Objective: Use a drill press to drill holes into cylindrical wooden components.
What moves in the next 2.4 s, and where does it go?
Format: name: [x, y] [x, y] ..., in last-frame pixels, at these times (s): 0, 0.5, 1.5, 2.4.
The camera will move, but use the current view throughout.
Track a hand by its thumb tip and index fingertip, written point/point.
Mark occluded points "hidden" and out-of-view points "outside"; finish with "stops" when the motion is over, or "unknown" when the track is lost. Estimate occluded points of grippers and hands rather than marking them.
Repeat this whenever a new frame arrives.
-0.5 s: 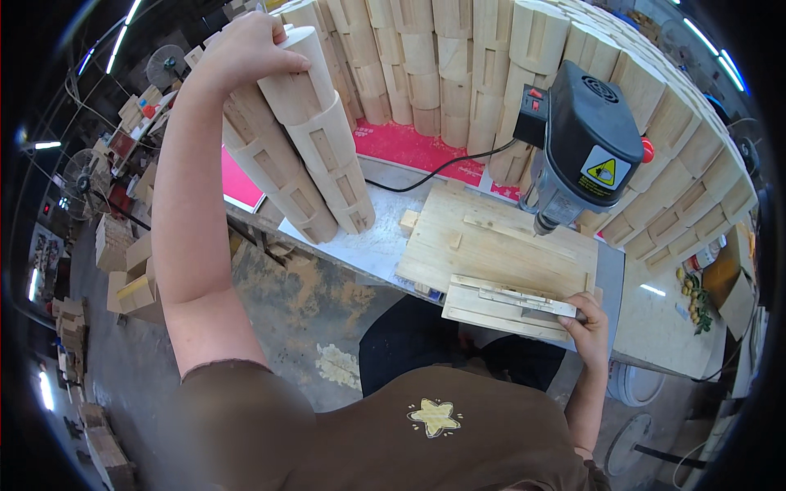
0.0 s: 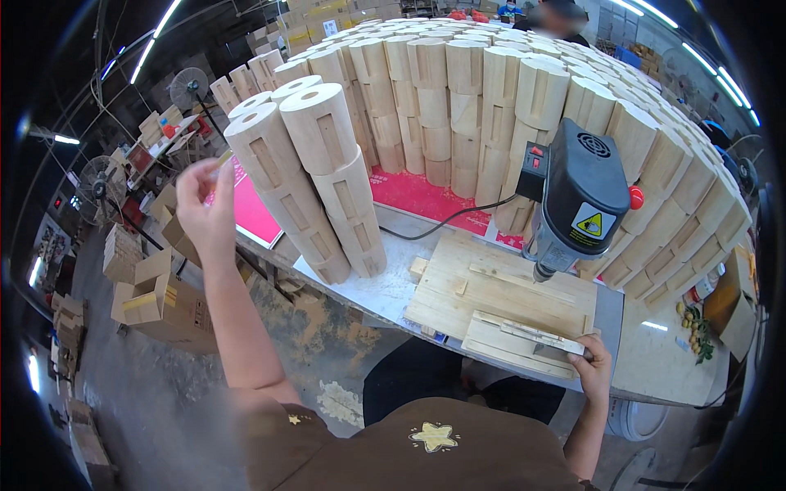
left hand: [233, 168]/[220, 163] [355, 292]/[351, 288] [401, 304]/[398, 291] [412, 301]/[409, 285]
right hand: [569, 358]/[573, 347] [557, 352]/[562, 340] [566, 343]/[570, 329] [455, 348]/[452, 335]

